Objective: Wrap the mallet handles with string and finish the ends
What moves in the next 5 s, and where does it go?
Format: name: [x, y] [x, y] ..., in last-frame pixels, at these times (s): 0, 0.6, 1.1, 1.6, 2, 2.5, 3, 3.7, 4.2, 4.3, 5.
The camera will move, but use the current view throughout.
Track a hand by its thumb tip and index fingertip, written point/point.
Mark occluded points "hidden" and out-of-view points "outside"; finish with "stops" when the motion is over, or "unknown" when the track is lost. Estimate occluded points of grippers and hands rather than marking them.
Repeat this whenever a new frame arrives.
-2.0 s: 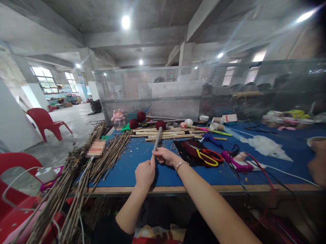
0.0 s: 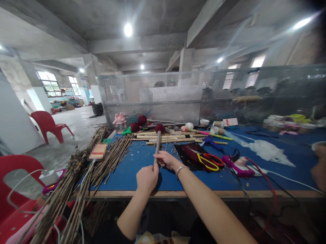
mallet with dark red head and gray wrapped handle: [158, 144] [152, 148] [155, 122] [151, 120] [136, 114] [136, 117] [145, 120] [124, 117] [129, 115] [129, 116] [134, 119]
ball of gray string: [166, 125] [166, 125] [166, 125] [166, 125] [166, 125] [157, 131] [155, 131] [206, 145] [213, 136] [190, 129] [145, 126]
left hand: [155, 164]/[154, 174] [130, 118]/[136, 118] [150, 130]/[160, 135] [150, 135]/[156, 142] [146, 135]/[145, 139] [146, 134]/[148, 139] [150, 137]/[150, 144] [141, 139]/[136, 142] [139, 136]/[140, 141] [140, 135]/[141, 140] [143, 134]/[145, 144]
right hand: [152, 156]/[158, 157] [165, 171]/[169, 174] [156, 138]/[157, 143] [151, 135]/[151, 140] [174, 132]/[172, 130] [159, 132]/[158, 136] [156, 137]/[156, 137] [215, 139]/[213, 146] [211, 137]/[216, 136] [201, 134]/[206, 133] [148, 129]/[152, 129]

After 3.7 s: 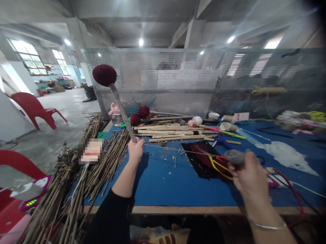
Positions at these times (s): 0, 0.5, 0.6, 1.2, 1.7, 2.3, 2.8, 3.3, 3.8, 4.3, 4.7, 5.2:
mallet with dark red head and gray wrapped handle: [122, 110] [128, 108] [129, 109] [136, 115] [129, 113] [127, 113] [129, 108] [164, 117] [154, 132] [147, 132] [158, 137] [157, 144]
ball of gray string: [236, 159] [249, 147] [213, 134] [154, 130] [180, 137] [200, 136] [195, 118] [170, 127] [170, 127] [171, 123] [179, 123] [179, 123]
left hand: [144, 140]/[138, 143] [143, 136]/[143, 141] [143, 135]/[144, 140] [148, 136]/[150, 147] [152, 141]/[143, 144] [150, 140]/[141, 143] [146, 135]/[142, 143] [165, 145]/[165, 155] [159, 153]/[156, 163] [154, 154]/[155, 170] [161, 155]/[160, 170] [151, 156]/[156, 160]
right hand: [248, 150]/[241, 157] [240, 145]/[249, 145] [226, 140]/[234, 140] [156, 131]/[160, 129] [179, 133]/[180, 135] [200, 129]/[204, 130] [202, 118]/[205, 118] [162, 141]/[159, 152] [192, 135]/[192, 134] [174, 126]/[171, 121] [160, 139]/[157, 143] [157, 163]/[159, 165]

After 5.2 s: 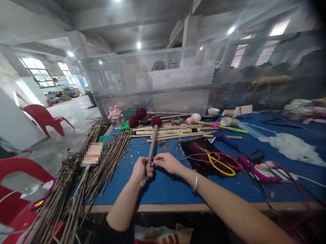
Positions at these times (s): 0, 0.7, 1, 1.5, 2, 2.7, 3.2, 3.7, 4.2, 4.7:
mallet with dark red head and gray wrapped handle: [152, 144] [160, 143] [165, 133] [167, 130] [155, 128] [162, 131] [160, 130] stops
left hand: [147, 156]/[152, 159] [158, 157]/[160, 154] [164, 151]/[168, 150] [166, 150]/[165, 154] [165, 148]/[164, 150] [167, 153]/[163, 155] [168, 153]/[165, 156] [168, 153]/[165, 155] [169, 153]/[166, 156] [170, 157]/[166, 158]
right hand: [152, 162]/[155, 164] [160, 155]/[163, 156] [165, 148]/[161, 144] [163, 147]/[161, 145] [158, 146]/[158, 146] [161, 147]/[163, 149] stops

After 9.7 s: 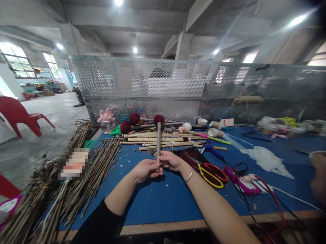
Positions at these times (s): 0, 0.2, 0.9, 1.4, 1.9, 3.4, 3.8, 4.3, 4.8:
mallet with dark red head and gray wrapped handle: [159, 141] [158, 141] [158, 141] [151, 144] [149, 148] [143, 149] [148, 150] stops
left hand: [162, 164]/[161, 168] [163, 167]/[158, 169] [163, 166]/[158, 170] [156, 157]/[150, 160] [156, 157]/[152, 159] [153, 155]/[149, 153] [156, 158]/[152, 149] [155, 158]/[152, 152] [154, 156]/[152, 154]
right hand: [157, 158]/[156, 157] [155, 160]/[157, 159] [155, 160]/[156, 160] [148, 168]/[149, 165] [148, 173]/[154, 170] [147, 175]/[154, 172] [148, 179]/[153, 175] [148, 173]/[154, 172] [149, 170]/[151, 169]

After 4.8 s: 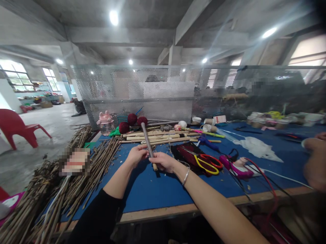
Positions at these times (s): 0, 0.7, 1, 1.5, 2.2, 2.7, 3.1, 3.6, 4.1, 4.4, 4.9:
mallet with dark red head and gray wrapped handle: [148, 143] [147, 144] [148, 144] [147, 141] [142, 140] [143, 140] [100, 149] [116, 138] [111, 141] [112, 138] [123, 137]
left hand: [152, 149]/[150, 148] [154, 151]/[151, 155] [153, 152]/[151, 153] [153, 150]/[152, 147] [152, 150]/[148, 142] [152, 148]/[148, 144] [149, 142]/[140, 142] [153, 148]/[144, 145] [148, 143]/[138, 140] [150, 144]/[140, 142] [150, 147]/[141, 143]
right hand: [147, 160]/[150, 160] [147, 163]/[154, 163] [146, 161]/[153, 163] [149, 161]/[154, 163] [154, 162]/[154, 161] [153, 155]/[156, 155] [154, 150]/[152, 152] [160, 145]/[160, 146] [153, 153]/[152, 154] [159, 148]/[155, 149] [157, 151]/[154, 152]

